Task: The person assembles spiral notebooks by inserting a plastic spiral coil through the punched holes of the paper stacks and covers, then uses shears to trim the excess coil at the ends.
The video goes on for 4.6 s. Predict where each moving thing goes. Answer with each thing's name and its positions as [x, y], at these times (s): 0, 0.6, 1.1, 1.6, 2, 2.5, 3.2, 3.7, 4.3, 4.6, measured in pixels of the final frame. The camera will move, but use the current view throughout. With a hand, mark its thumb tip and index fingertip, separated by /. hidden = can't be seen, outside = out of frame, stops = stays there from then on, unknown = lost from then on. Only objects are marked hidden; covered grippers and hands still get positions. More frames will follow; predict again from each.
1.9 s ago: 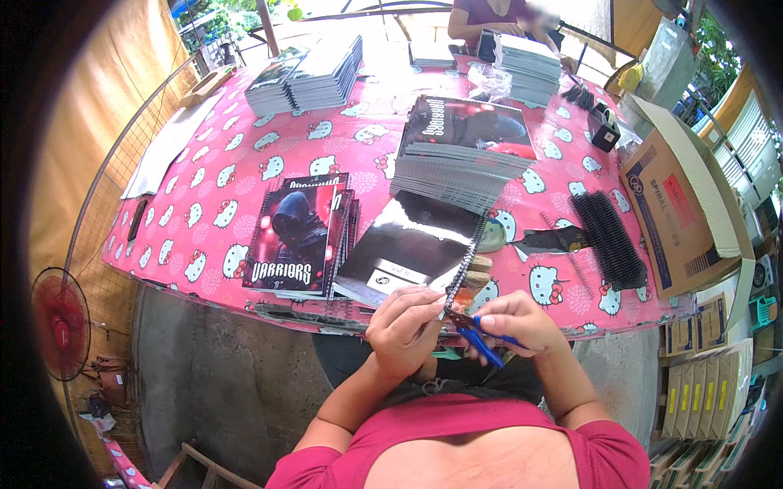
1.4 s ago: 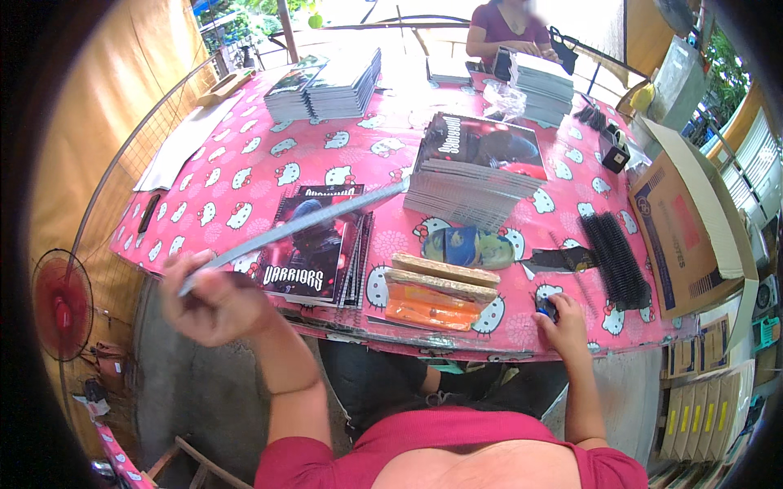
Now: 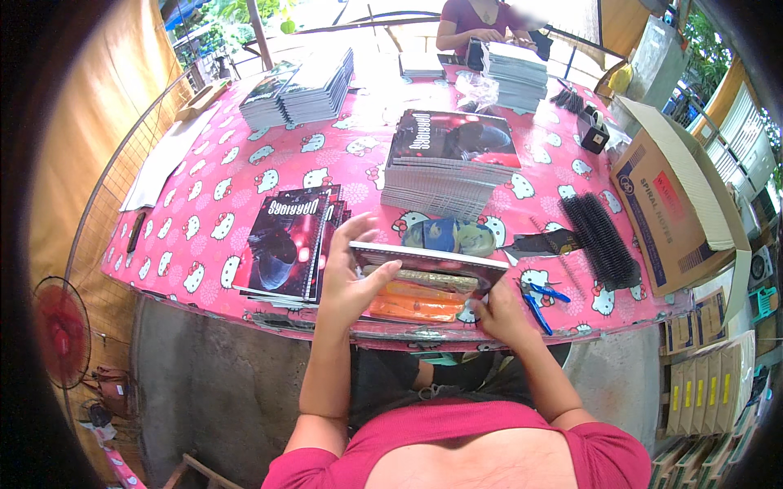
blue camouflage slipper: [450, 237] [450, 237] [450, 237] [450, 237] [450, 237] [580, 237] [534, 224] [495, 220] [412, 217] [423, 218]
black spiral coil: [557, 253] [553, 245] [535, 274] [530, 271] [516, 288] [520, 279] [506, 279] [474, 269] [440, 254] [441, 253]
left hand: [395, 258]/[368, 219] [484, 272]/[476, 226] [492, 276]/[489, 261] [481, 272]/[481, 253] [472, 285]/[468, 273] [478, 279]/[468, 267] [447, 279]/[426, 260] [412, 266]/[388, 248] [383, 256]/[357, 229] [373, 258]/[360, 235]
right hand: [472, 305]/[480, 271] [537, 231]/[541, 214] [515, 279]/[515, 262] [507, 276]/[514, 263] [499, 257]/[495, 235] [524, 246]/[520, 221] [487, 251]/[487, 228] [463, 250]/[455, 225] [432, 236]/[420, 207] [448, 235]/[439, 208]

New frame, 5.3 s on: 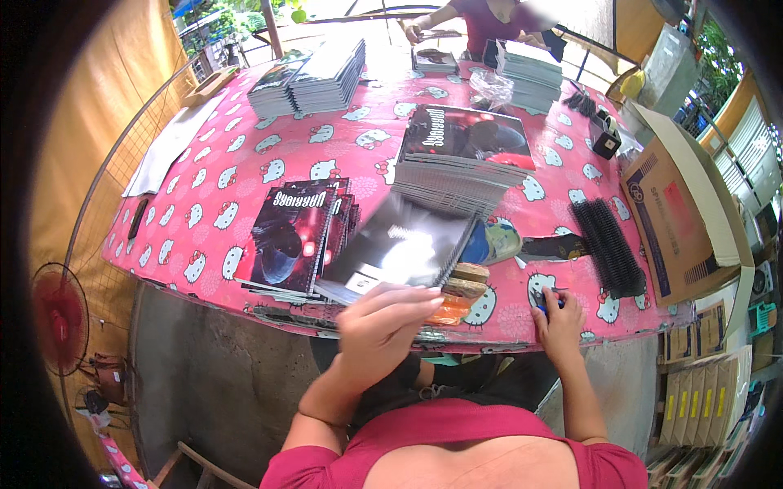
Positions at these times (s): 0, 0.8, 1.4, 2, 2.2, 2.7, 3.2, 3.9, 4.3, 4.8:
blue-handled cutters: [544, 301] [475, 324] [479, 314] [552, 299] stops
Warriors notebook: [398, 249] [407, 254] [406, 235] [295, 231] stops
Warriors notebook: [467, 133] [467, 133] [467, 133] [467, 133] [504, 142] [475, 245] [436, 265] [448, 260] [451, 260] [445, 263]
black spiral coil: [458, 254] [460, 265] [410, 234] [259, 229] stops
black spiral coil: hidden hidden hidden hidden hidden hidden hidden [561, 248] [537, 282] [536, 282]
left hand: [432, 314]/[430, 304] [438, 308]/[440, 296] [364, 275]/[349, 286] [250, 251]/[230, 249] [293, 244]/[266, 228] [404, 249]/[400, 223] [406, 272]/[356, 230] [496, 279]/[494, 258] [499, 281]/[494, 270] [489, 282]/[487, 265]
right hand: [535, 313]/[549, 291] [465, 345]/[478, 308] [483, 316]/[482, 301] [523, 143]/[528, 160] [538, 155]/[552, 158] [497, 284]/[501, 258] [505, 290]/[516, 256] [541, 257]/[537, 244] [532, 284]/[533, 270] [516, 282]/[522, 268]

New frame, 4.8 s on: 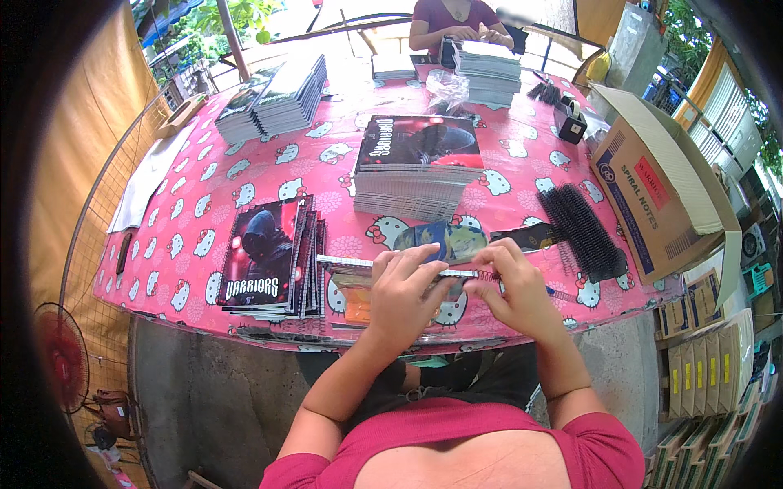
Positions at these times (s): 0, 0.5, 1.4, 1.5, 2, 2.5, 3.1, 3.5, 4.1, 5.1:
blue-handled cutters: [514, 291] [514, 291] [514, 291] [514, 291] [514, 291] [514, 291] [514, 291] [516, 294] [439, 328] [507, 289]
blue camouflage slipper: [440, 242] [441, 242] [510, 238] [450, 232] [425, 220] [408, 208] [420, 239] stops
Warriors notebook: [394, 269] [395, 275] [401, 271] [400, 269] [401, 270] [393, 267] [395, 267] [339, 249] [364, 266] [242, 270]
black spiral coil: [495, 276] [494, 283] [504, 281] [471, 268] [441, 261] [415, 258] [404, 256] [405, 233] [422, 263] [268, 264]
left hand: [448, 282]/[442, 266] [448, 287]/[446, 272] [416, 275]/[395, 257] [414, 277]/[392, 259] [391, 272]/[363, 253] [360, 263]/[331, 237] [352, 257]/[343, 241] [375, 329]/[363, 325] [408, 309]/[403, 300] [250, 186]/[244, 163]
right hand: [475, 278]/[479, 263] [467, 246]/[468, 226] [475, 251]/[474, 228] [465, 244]/[462, 221] [443, 241]/[435, 217] [419, 237]/[409, 214] [447, 254]/[450, 227] [518, 307]/[529, 282] [454, 343]/[450, 305] [487, 148]/[488, 163]

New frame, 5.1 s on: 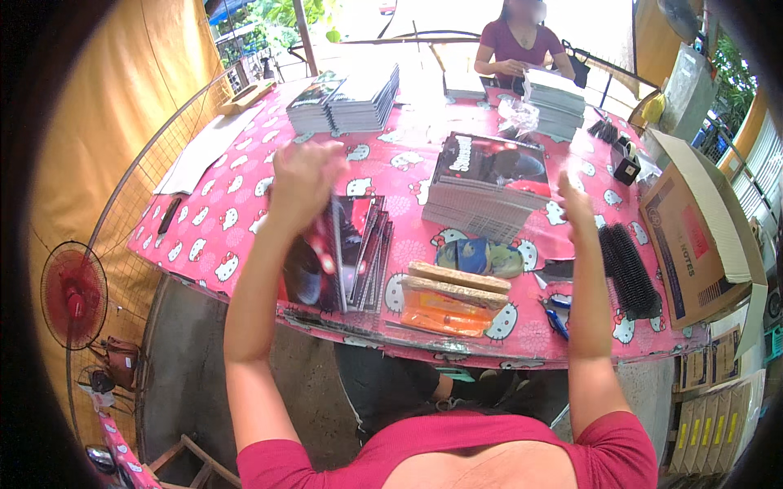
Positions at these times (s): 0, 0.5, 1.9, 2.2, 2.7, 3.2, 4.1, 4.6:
blue camouflage slipper: [480, 257] [480, 257] [480, 257] [480, 257] [480, 257] [480, 257] [475, 248] [574, 268]
Warriors notebook: [493, 163] [540, 174] [457, 274] [458, 274] [459, 274] stops
black spiral coil: [339, 251] hidden [358, 252] stops
black spiral coil: hidden hidden [565, 283] [552, 290] [552, 291] [550, 294] [547, 303] [539, 299]
left hand: [336, 173]/[331, 149] [406, 236]/[366, 186] [515, 292]/[515, 278] [516, 295]/[515, 280] [516, 294]/[514, 278] [511, 292]/[509, 276] [509, 297]/[494, 280] [503, 294]/[487, 273]
right hand: [556, 179]/[554, 193] [565, 217]/[576, 204] [555, 292]/[553, 273] [552, 295]/[555, 281] [549, 300]/[551, 287] [541, 298]/[543, 283] [503, 277]/[507, 259] [536, 286]/[536, 257]

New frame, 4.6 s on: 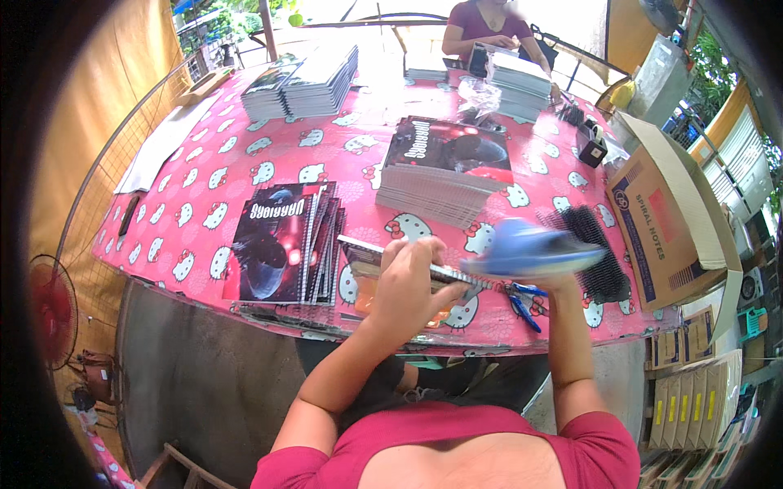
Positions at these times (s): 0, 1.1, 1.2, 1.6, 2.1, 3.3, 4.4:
blue camouflage slipper: [533, 252] [436, 207] [436, 214] [416, 218] hidden [426, 240] [426, 240]
Warriors notebook: [414, 267] [423, 265] [425, 263] [427, 262] [384, 240] [266, 247] [268, 247]
Warriors notebook: [448, 148] [448, 148] [448, 148] [448, 148] [448, 148] [448, 148] [415, 270]
black spiral coil: [495, 286] [446, 260] [441, 260] [431, 254] [447, 236] [225, 240] [232, 247]
left hand: [456, 282]/[438, 261] [382, 258]/[357, 232] [373, 252]/[351, 226] [360, 253]/[352, 230] [401, 329]/[396, 325] [211, 280]/[209, 291] [393, 257]/[362, 213]
right hand: [492, 271]/[491, 241] [439, 237]/[428, 209] [436, 239]/[422, 210] [439, 243]/[444, 221] [521, 315]/[537, 293] [499, 294]/[516, 268] [460, 301]/[467, 277]

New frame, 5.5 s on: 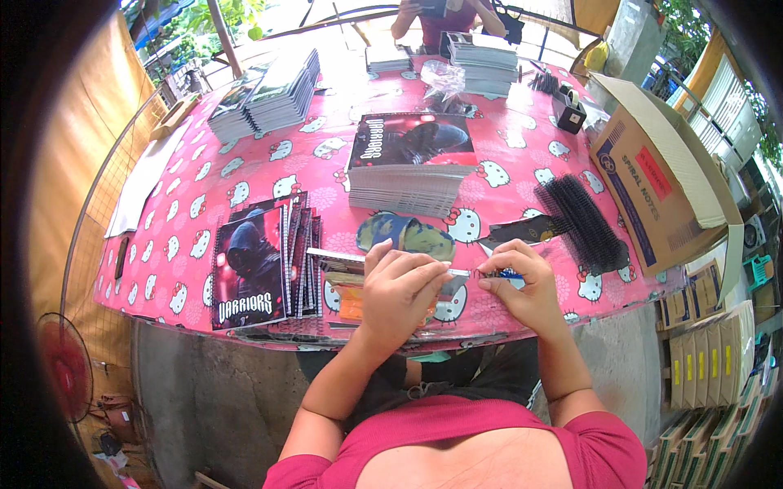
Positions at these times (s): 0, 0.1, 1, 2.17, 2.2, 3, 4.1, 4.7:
blue camouflage slipper: [405, 236] [405, 236] [405, 236] [396, 233] [399, 233] [465, 239] [422, 214] [420, 233]
Warriors notebook: [387, 264] [387, 263] [387, 267] [390, 272] [392, 274] [401, 270] [416, 264] [426, 266]
black spiral coil: [492, 274] [491, 274] [476, 271] [477, 281] [479, 282] [477, 278] [430, 264] [434, 261]
left hand: [446, 277]/[444, 267] [447, 277]/[444, 267] [440, 279]/[429, 265] [435, 286]/[425, 267] [436, 285]/[425, 267] [399, 275]/[379, 257] [350, 264]/[331, 240] [354, 258]/[344, 244]
right hand: [483, 276]/[483, 258] [482, 280]/[480, 264] [469, 276]/[467, 259] [427, 258]/[428, 237] [431, 257]/[433, 237] [469, 251]/[455, 227] [418, 240]/[400, 216] [461, 260]/[463, 225]

